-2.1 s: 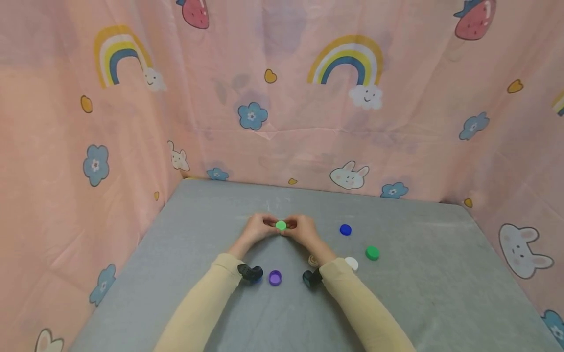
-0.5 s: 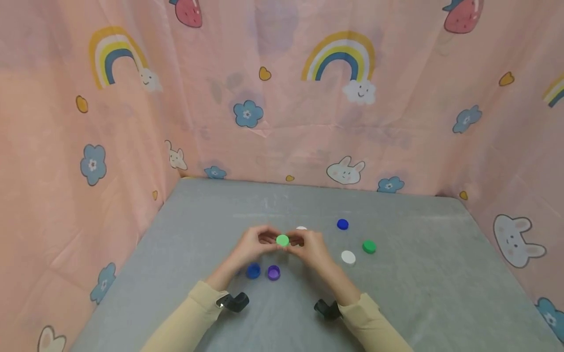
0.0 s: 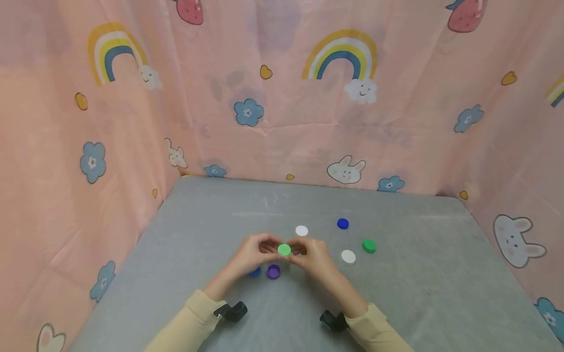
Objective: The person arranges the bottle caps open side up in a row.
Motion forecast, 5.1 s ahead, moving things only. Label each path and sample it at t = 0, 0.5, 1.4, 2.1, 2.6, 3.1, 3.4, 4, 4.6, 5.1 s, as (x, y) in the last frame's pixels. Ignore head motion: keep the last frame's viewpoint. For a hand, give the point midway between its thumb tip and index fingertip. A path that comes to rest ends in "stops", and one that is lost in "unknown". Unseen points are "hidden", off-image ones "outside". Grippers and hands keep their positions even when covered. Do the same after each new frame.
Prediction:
light green bottle cap: (285, 250) (287, 259) (296, 262) (299, 263) (297, 264) (297, 263) (296, 262) (297, 263) (298, 266) (296, 271)
left hand: (292, 250) (294, 259) (303, 263) (307, 263) (306, 264) (304, 264) (304, 263) (304, 263) (305, 266) (304, 271)
right hand: (293, 250) (296, 259) (304, 262) (311, 263) (308, 261) (307, 261) (305, 262) (306, 264) (307, 268) (306, 272)

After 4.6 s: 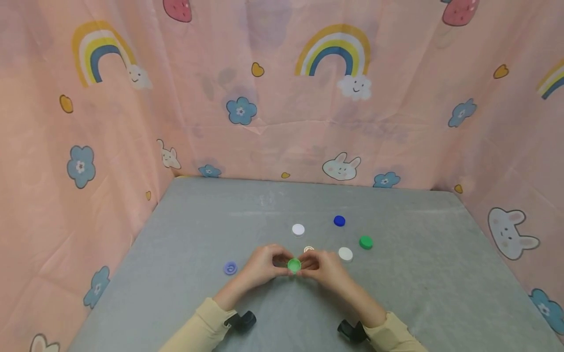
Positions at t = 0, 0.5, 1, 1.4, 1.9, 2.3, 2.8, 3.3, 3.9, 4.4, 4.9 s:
light green bottle cap: (294, 265) (293, 270) (292, 273) stops
left hand: (302, 265) (301, 270) (299, 273) (298, 273) (304, 257) (313, 249) (315, 251) (315, 253) (315, 252) (318, 252) (320, 258)
right hand: (304, 267) (303, 271) (303, 273) (302, 274) (316, 256) (322, 251) (319, 252) (318, 253) (317, 253) (318, 252) (320, 259)

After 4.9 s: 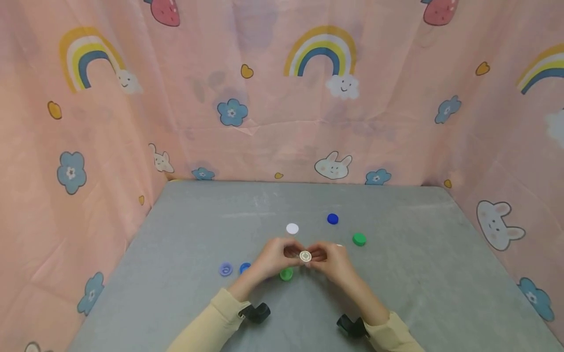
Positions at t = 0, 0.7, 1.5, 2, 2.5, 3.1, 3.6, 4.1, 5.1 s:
gold patterned bottle cap: (305, 256) (305, 264) (308, 262) (309, 262) (310, 261) (307, 260) (308, 262) (309, 264) (308, 272)
left hand: (314, 256) (314, 265) (315, 262) (316, 259) (317, 259) (314, 260) (314, 262) (316, 264) (315, 271)
right hand: (314, 257) (314, 265) (317, 261) (319, 260) (320, 258) (317, 260) (316, 263) (317, 266) (317, 273)

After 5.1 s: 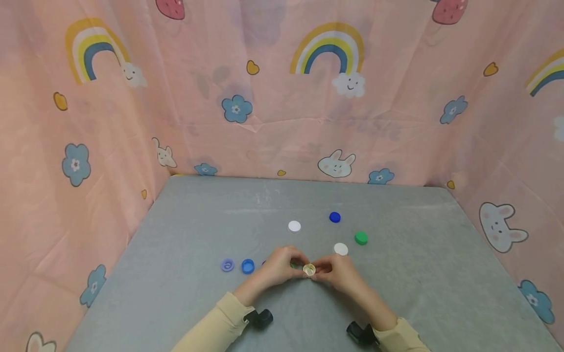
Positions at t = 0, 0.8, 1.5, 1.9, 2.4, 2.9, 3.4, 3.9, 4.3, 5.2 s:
white bottle cap with clear rim: (294, 226) (294, 226) (294, 226) (294, 227) (294, 227) (294, 227) (295, 226) (299, 232) (302, 239) (309, 252)
left hand: (317, 269) (309, 247) (298, 225) (298, 227) (300, 228) (300, 228) (301, 227) (305, 233) (309, 240) (315, 253)
right hand: (319, 271) (318, 249) (306, 225) (305, 227) (304, 228) (304, 228) (305, 227) (310, 232) (312, 240) (318, 253)

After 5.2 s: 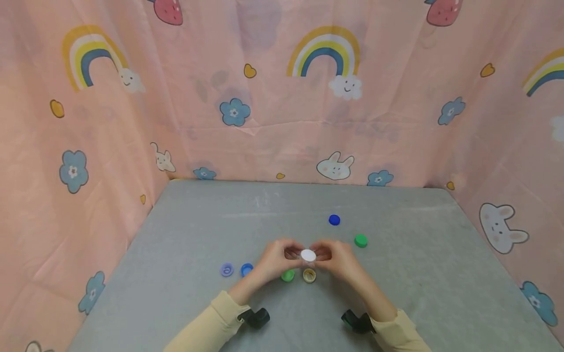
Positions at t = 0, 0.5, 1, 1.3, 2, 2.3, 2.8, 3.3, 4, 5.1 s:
white bottle cap with clear rim: (308, 255) (315, 261) (320, 264) (323, 264) (325, 261) (326, 262) (325, 263) (324, 261) (330, 266) (332, 277)
left hand: (315, 256) (321, 261) (326, 263) (327, 262) (329, 259) (330, 260) (330, 262) (329, 261) (335, 266) (337, 276)
right hand: (318, 256) (324, 261) (328, 264) (330, 262) (337, 258) (337, 258) (336, 257) (335, 260) (341, 265) (345, 278)

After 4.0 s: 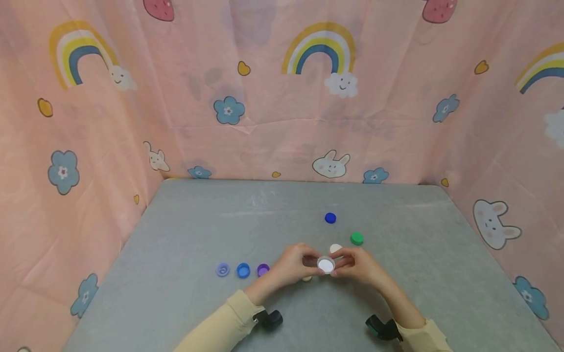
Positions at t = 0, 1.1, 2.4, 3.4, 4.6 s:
white bottle cap with clear rim: (326, 265) (328, 276) stops
white bottle cap: (336, 248) (336, 248) (336, 248) (337, 251) (343, 260)
left hand: (332, 265) (333, 274) (339, 251) (341, 252) (348, 260)
right hand: (337, 264) (341, 277) (350, 251) (346, 251) (352, 261)

